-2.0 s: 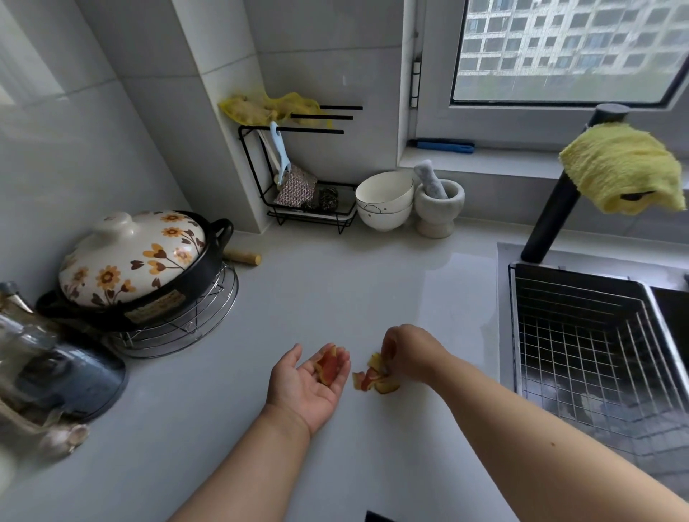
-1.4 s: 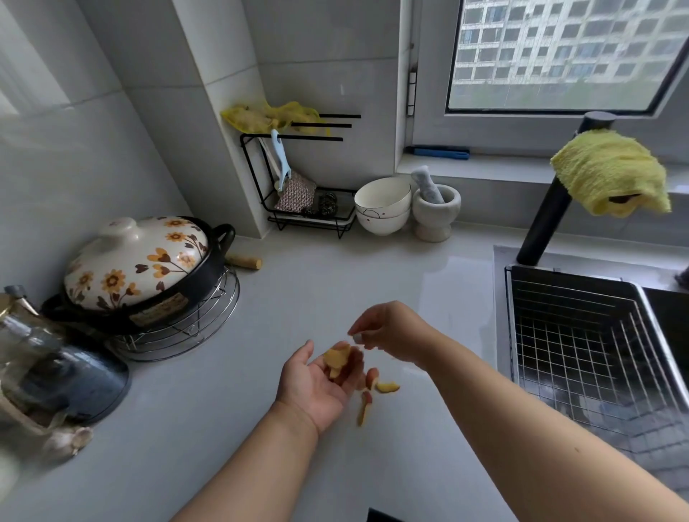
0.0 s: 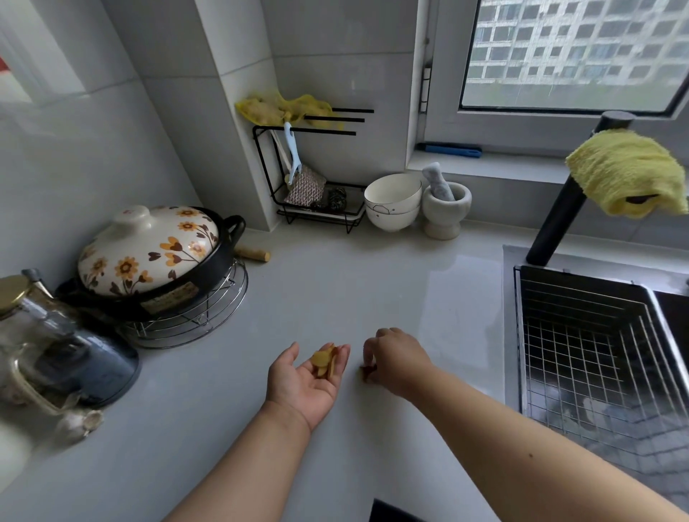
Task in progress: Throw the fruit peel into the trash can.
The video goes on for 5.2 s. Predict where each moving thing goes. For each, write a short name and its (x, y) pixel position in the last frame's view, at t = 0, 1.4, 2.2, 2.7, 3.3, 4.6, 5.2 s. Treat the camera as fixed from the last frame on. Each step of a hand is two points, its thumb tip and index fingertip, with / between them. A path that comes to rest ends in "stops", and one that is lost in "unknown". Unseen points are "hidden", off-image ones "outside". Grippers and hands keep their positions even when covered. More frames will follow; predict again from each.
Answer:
fruit peel scraps: (324, 361) (330, 364) (337, 358) (357, 355) (439, 348) (349, 360) (414, 348)
left hand: (305, 338)/(338, 346) (313, 337)/(346, 348) (325, 334)/(352, 343) (347, 330)/(373, 341) (426, 322)/(458, 335) (336, 337)/(363, 345) (403, 318)/(440, 334)
right hand: (366, 371)/(366, 353) (362, 340)/(371, 337) (391, 377)/(397, 375) (434, 334)/(433, 336) (477, 321)/(473, 320) (425, 311)/(432, 321) (421, 333)/(427, 332)

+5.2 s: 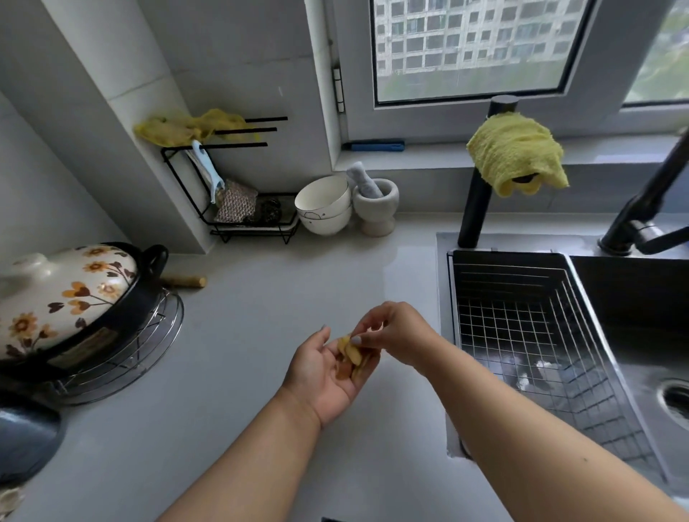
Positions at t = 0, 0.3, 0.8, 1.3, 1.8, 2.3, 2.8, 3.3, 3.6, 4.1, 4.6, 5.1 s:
fruit peel scraps: (347, 355) (378, 347) (471, 345) outside outside outside outside outside outside outside outside outside
left hand: (331, 327)/(371, 336) (360, 319)/(399, 330) (450, 313)/(491, 332) (677, 348)/outside outside outside outside outside outside outside outside outside
right hand: (349, 339)/(354, 338) (392, 327)/(396, 325) (508, 315)/(492, 319) outside outside outside outside outside outside outside outside unknown

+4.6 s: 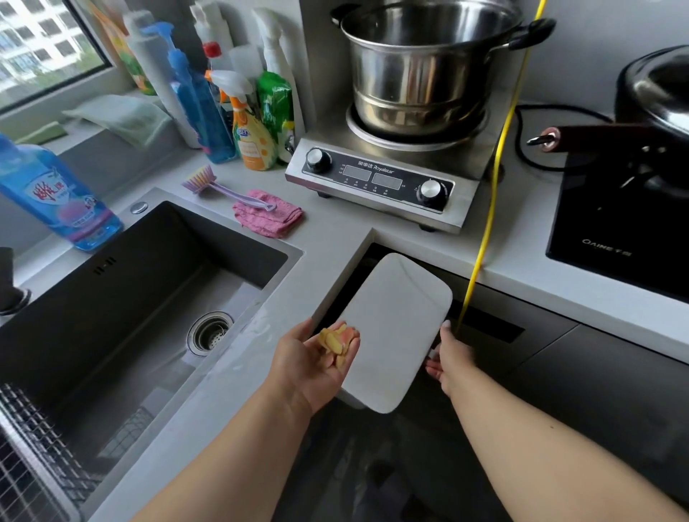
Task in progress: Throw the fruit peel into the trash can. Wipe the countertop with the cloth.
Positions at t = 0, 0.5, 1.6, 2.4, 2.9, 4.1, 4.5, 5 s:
white trash can lid: (392, 332) (410, 342) (366, 326) (366, 326) (366, 326) hidden hidden hidden
purple dish brush: (226, 192) (226, 192) (226, 192) (226, 192) (226, 192) (190, 204) (172, 250) (176, 260)
left hand: (318, 319)/(349, 325) (321, 316)/(342, 329) (253, 301)/(308, 298) outside/(86, 396) (27, 387)/(106, 369) (186, 210)/(203, 214) (173, 243)/(188, 240) (175, 255)/(190, 251)
right hand: (445, 320)/(434, 346) (489, 337)/(464, 354) (446, 317)/(421, 332) (260, 316)/(237, 341) (262, 297)/(240, 319) (200, 220)/(208, 211) (230, 200)/(246, 196) (250, 174)/(256, 182)

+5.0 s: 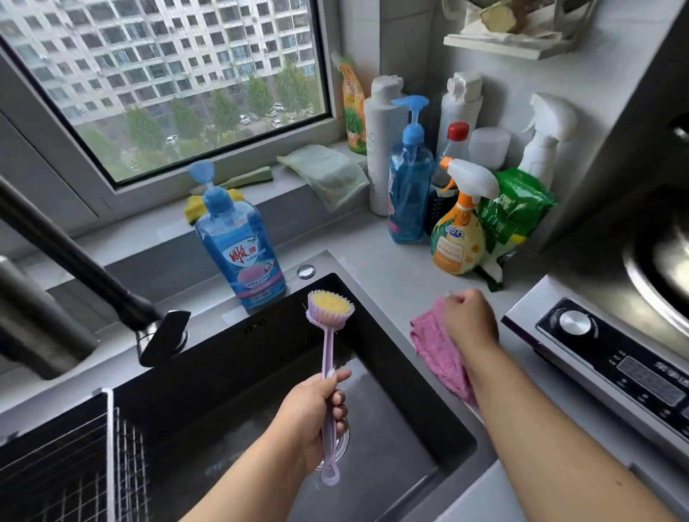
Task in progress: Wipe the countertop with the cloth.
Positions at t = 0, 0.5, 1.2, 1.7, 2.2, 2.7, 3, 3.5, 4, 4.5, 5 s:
purple dish brush: (328, 366) (313, 358) (296, 369) (306, 337) (351, 277) (390, 275) (380, 264) (382, 266) (384, 278) stops
pink cloth: (439, 347) (448, 286) (360, 260) (359, 280) (408, 328) (462, 310) (441, 305) (445, 299) (402, 292) (309, 244) (243, 295)
blue dish soap pump bottle: (239, 249) (239, 249) (239, 249) (239, 249) (239, 249) (239, 249) (239, 249) (239, 249) (239, 249) (219, 236) (149, 203)
left hand: (334, 375)/(351, 374) (322, 367)/(339, 364) (317, 409)/(330, 416) (308, 352)/(323, 360) (355, 280)/(367, 285) (393, 277)/(396, 294) (397, 284)/(391, 296) (387, 285)/(390, 287) (291, 250)/(248, 245) (229, 240)/(183, 212) (163, 219)/(99, 192)
right hand: (450, 291)/(450, 299) (430, 229)/(421, 250) (325, 255)/(348, 235) (334, 301)/(327, 266) (402, 318)/(392, 310) (493, 268)/(470, 269) (472, 264)/(450, 265) (474, 261)/(449, 263) (425, 254)/(406, 258) (313, 222)/(312, 224) (217, 306)/(218, 281)

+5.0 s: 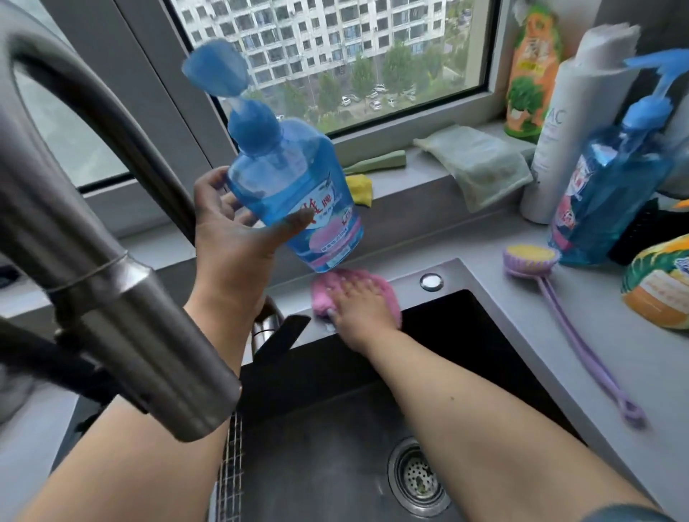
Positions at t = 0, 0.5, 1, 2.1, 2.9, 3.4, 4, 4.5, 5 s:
pink cloth: (355, 296) (349, 365) (389, 284) (425, 392) (630, 440) outside outside outside outside
blue dish soap pump bottle: (293, 188) (302, 196) (297, 212) (363, 249) stops
left hand: (310, 212)/(244, 171) (313, 219)/(252, 180) (309, 232)/(250, 193) (354, 260)/(306, 212) (459, 477)/(468, 477) outside outside outside outside
right hand: (328, 305)/(331, 275) (333, 342)/(320, 359) (366, 291)/(366, 272) (433, 352)/(409, 357) (678, 365)/(611, 372) outside outside outside outside

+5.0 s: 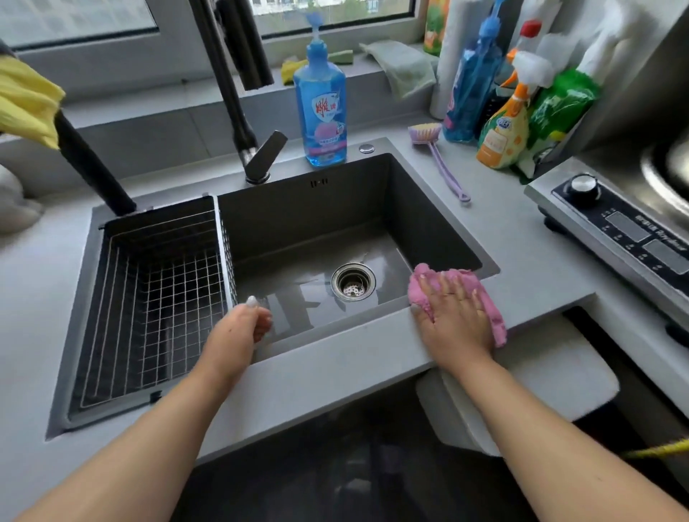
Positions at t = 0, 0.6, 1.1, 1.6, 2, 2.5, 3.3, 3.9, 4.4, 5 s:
pink cloth: (454, 301) (260, 387) (208, 372) (288, 282) (312, 261) (285, 210) (288, 229) (287, 225) (277, 226) (284, 244)
left hand: (251, 300)/(272, 318) (78, 355)/(125, 366) (165, 334)/(193, 346) (230, 276)/(255, 245) (276, 251)/(278, 236) (289, 234)/(290, 227) (276, 239)/(280, 243) (300, 250)/(281, 238) (271, 218)/(272, 213) (243, 213)/(259, 218)
right hand: (419, 300)/(428, 268) (205, 394)/(237, 348) (192, 302)/(179, 343) (257, 282)/(257, 286) (301, 282)/(302, 281) (289, 228)/(291, 220) (297, 234)/(296, 233) (275, 216)/(277, 206) (278, 241)/(286, 222) (305, 204)/(293, 218)

